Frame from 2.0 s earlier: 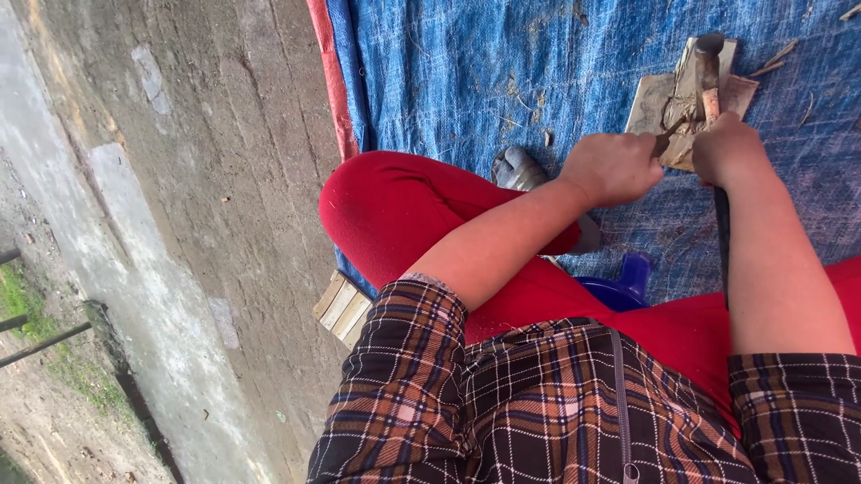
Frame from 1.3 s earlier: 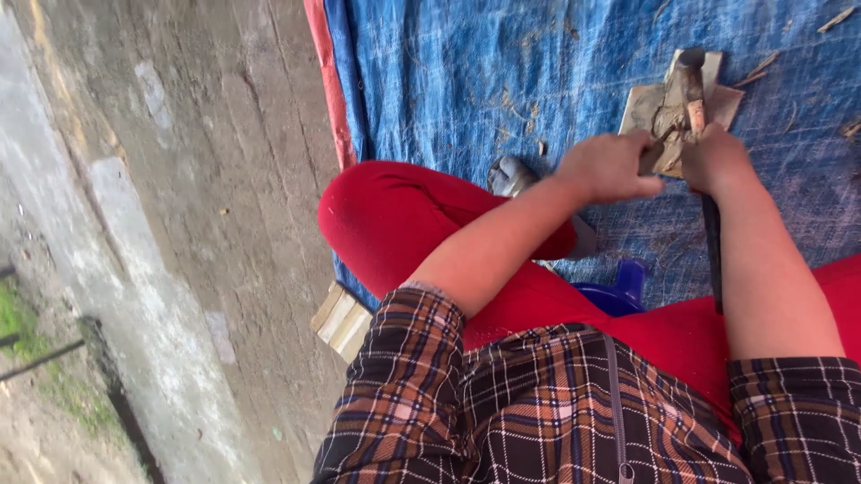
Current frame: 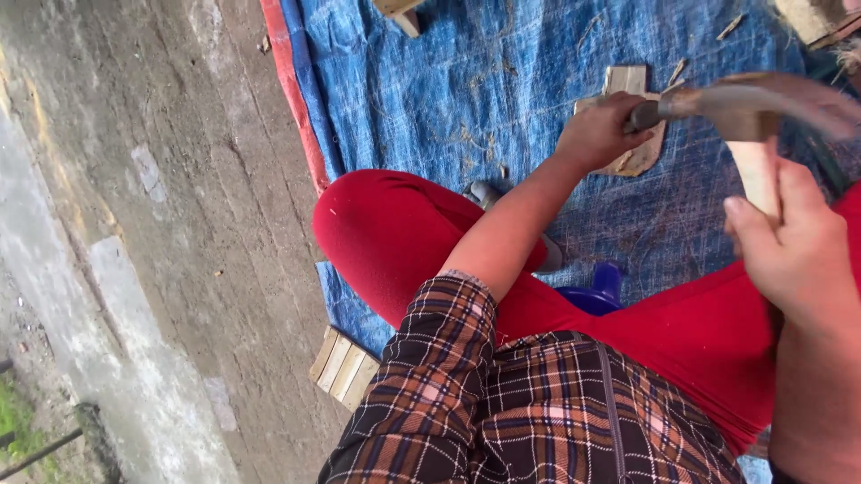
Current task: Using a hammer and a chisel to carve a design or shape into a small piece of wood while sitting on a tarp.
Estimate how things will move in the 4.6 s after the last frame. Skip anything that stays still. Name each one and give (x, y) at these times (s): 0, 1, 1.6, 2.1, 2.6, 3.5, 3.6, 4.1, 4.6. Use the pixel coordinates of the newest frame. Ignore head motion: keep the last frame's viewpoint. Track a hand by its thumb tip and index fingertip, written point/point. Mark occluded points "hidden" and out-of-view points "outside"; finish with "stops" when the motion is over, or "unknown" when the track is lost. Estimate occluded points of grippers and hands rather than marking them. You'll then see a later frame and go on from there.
claw hammer with black grip: (760, 195) (693, 239) (796, 189) (752, 179) (764, 193) (742, 176) (706, 174) (695, 177) (759, 212)
dark-handled chisel: (638, 118) (630, 100) (639, 117) (642, 121) (635, 112) (648, 125) (653, 124) (642, 118) (609, 96)
left hand: (646, 130)/(648, 111) (643, 114)/(636, 87) (644, 129)/(652, 101) (641, 139)/(650, 115) (640, 130)/(651, 102) (645, 139)/(655, 123) (647, 140)/(656, 128) (639, 138)/(647, 123) (620, 118)/(613, 100)
right hand: (741, 209)/(754, 165) (681, 216)/(678, 198) (789, 188)/(764, 182) (750, 177)/(751, 141) (763, 194)/(759, 163) (729, 190)/(733, 144) (696, 186)/(714, 166) (683, 196)/(697, 162) (761, 194)/(732, 191)

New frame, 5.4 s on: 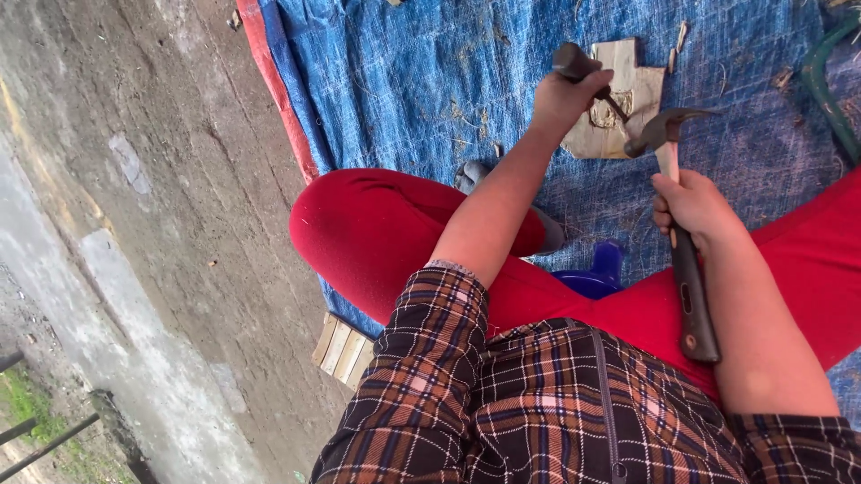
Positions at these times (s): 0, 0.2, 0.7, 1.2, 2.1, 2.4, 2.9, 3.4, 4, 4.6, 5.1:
claw hammer with black grip: (675, 215) (676, 211) (677, 209) (677, 209) (675, 210) (728, 163) (707, 248) (719, 193) (700, 312) (671, 168) (669, 158)
dark-handled chisel: (592, 79) (580, 75) (577, 78) (581, 76) (600, 91) (614, 82) (622, 85) (625, 103) (637, 90) (635, 86) (625, 83)
left hand: (607, 78)/(600, 71) (581, 62)/(571, 68) (596, 73)/(583, 71) (599, 77)/(580, 62) (624, 96)/(599, 72) (629, 95)/(618, 78) (627, 104)/(622, 71) (632, 114)/(622, 86) (642, 106)/(631, 74) (639, 101)/(631, 75) (634, 99)/(628, 65)
right hand: (659, 178)/(655, 188) (660, 170)/(655, 179) (660, 172)/(658, 180) (658, 173)/(657, 180) (657, 173)/(655, 178) (713, 167)/(713, 130) (711, 157)/(702, 179) (699, 207)/(695, 170) (705, 207)/(698, 214) (651, 177)/(656, 158) (654, 165)/(654, 148)

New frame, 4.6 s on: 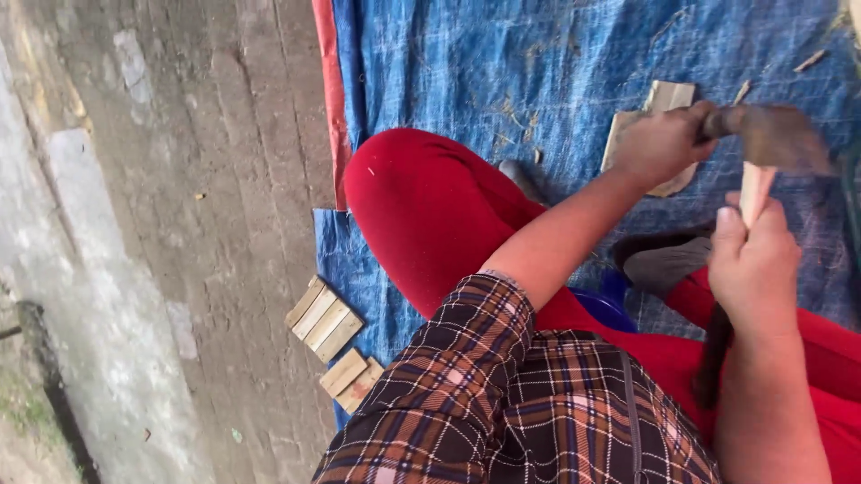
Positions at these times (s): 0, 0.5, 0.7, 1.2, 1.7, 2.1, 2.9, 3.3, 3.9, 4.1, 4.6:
claw hammer with black grip: (749, 215) (755, 205) (791, 221) (776, 231) (745, 238) (725, 234) (727, 234) (728, 233) (747, 217) (793, 202) (753, 204)
dark-handled chisel: (710, 126) (700, 121) (694, 125) (678, 131) (676, 125) (647, 121) (688, 117) (680, 115) (683, 115) (687, 117) (694, 120)
left hand: (710, 141)/(709, 114) (704, 139)/(709, 104) (698, 143)/(699, 114) (690, 150)/(681, 123) (691, 144)/(665, 122) (643, 115)/(619, 102) (704, 134)/(700, 105) (684, 130)/(684, 100) (692, 124)/(684, 96) (698, 130)/(700, 102) (705, 140)/(701, 98)
right hand: (728, 219)/(735, 202) (738, 208)/(740, 191) (765, 229)/(773, 200) (745, 227)/(762, 196) (730, 201)/(732, 213) (722, 196)/(711, 206) (731, 202)/(728, 214) (731, 204)/(721, 208) (753, 181)/(748, 182) (793, 172)/(792, 157) (737, 200)/(751, 184)

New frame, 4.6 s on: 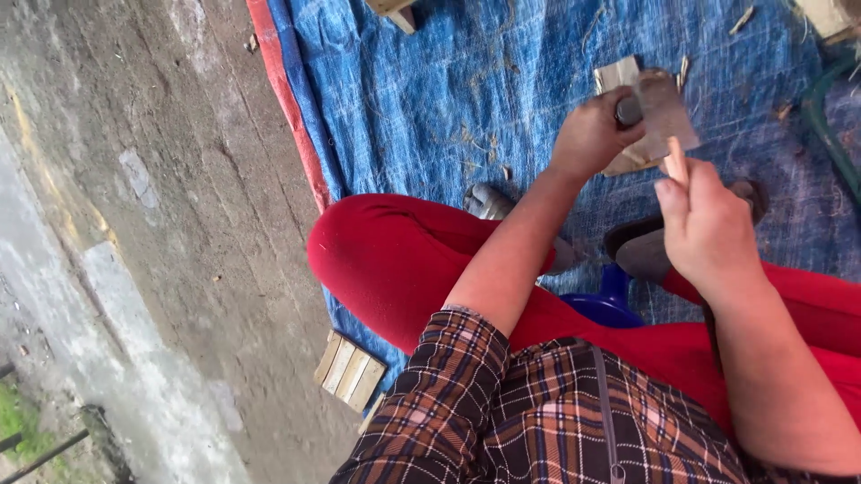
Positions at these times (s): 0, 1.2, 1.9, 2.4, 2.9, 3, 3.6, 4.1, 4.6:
claw hammer with black grip: (683, 188) (728, 200) (703, 198) (683, 190) (684, 197) (684, 197) (684, 200) (694, 202) (698, 195)
dark-handled chisel: (627, 113) (639, 110) (627, 111) (627, 127) (590, 134) (586, 135) (567, 145) (560, 147) (556, 133)
left hand: (642, 129)/(628, 91) (646, 126)/(644, 94) (650, 122)/(623, 102) (618, 130)/(607, 133) (581, 150)/(577, 134) (572, 152)/(573, 133) (549, 163)/(529, 165) (543, 166)/(510, 177) (542, 149)/(517, 134)
right hand: (667, 188)/(678, 170) (718, 215)/(720, 156) (691, 164)/(697, 175) (672, 161)/(675, 186) (674, 159)/(681, 178) (674, 159)/(681, 176) (673, 160)/(678, 179) (683, 163)/(682, 181) (687, 163)/(681, 179)

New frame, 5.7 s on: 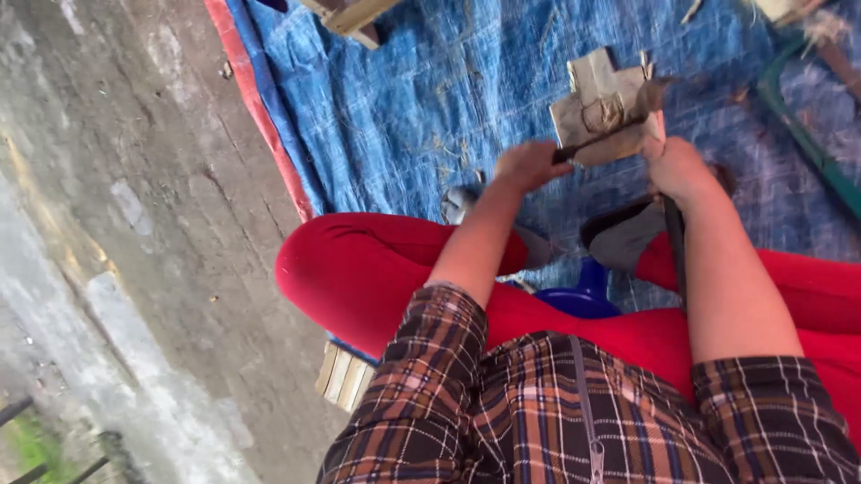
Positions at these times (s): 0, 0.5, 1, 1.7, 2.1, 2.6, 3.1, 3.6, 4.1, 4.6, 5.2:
dark-handled chisel: (576, 149) (554, 147) (510, 130) (519, 145) stops
left hand: (568, 168)/(552, 164) (552, 166)/(533, 174) (514, 148)/(502, 157) (611, 114)/(614, 118) (613, 123)/(620, 116) (611, 123)/(611, 119) (606, 124)/(601, 136) (610, 132)/(606, 139) (642, 111)/(625, 123) (610, 148)/(605, 128) (617, 132)/(617, 133)

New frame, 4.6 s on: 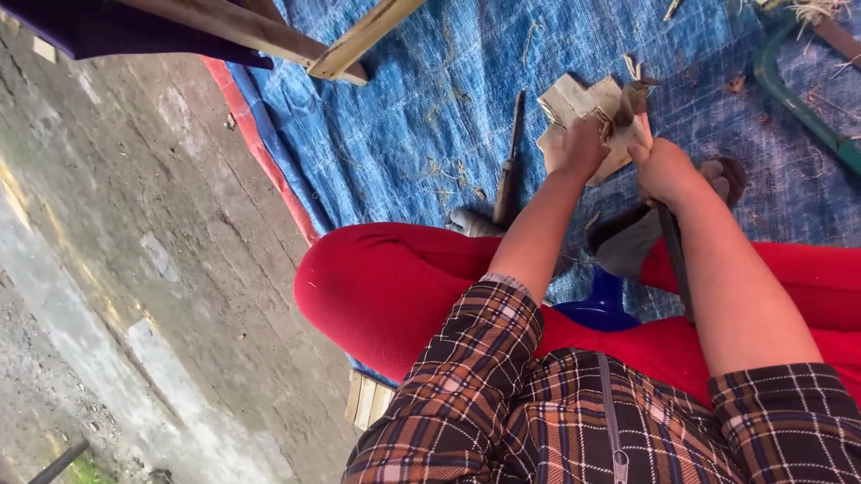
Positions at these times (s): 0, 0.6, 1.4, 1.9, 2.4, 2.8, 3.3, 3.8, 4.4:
claw hammer with black grip: (657, 181) (658, 186) (661, 174) (642, 173) (644, 174) (650, 164) (651, 162) (663, 151) (657, 170)
dark-handled chisel: (510, 159) (510, 159) (512, 158) (539, 128) (537, 127) (553, 125) (557, 123) (567, 99) (578, 99)
flat carved wood piece: (591, 126) (594, 118) (571, 120) stops
left hand: (605, 150)/(597, 132) (610, 134)/(609, 136) (506, 184)/(503, 185) (517, 146)/(509, 145) (524, 143)/(516, 133) (536, 138)/(533, 129) (548, 124)/(543, 116) (585, 109)/(564, 80) (591, 111)/(574, 82)
right hand: (637, 150)/(643, 167) (638, 150)/(647, 168) (654, 137)/(648, 143) (633, 143)/(629, 152) (638, 142)/(637, 149) (636, 134)/(635, 135) (630, 138)/(630, 132) (646, 171)/(638, 130) (642, 184)/(631, 159)

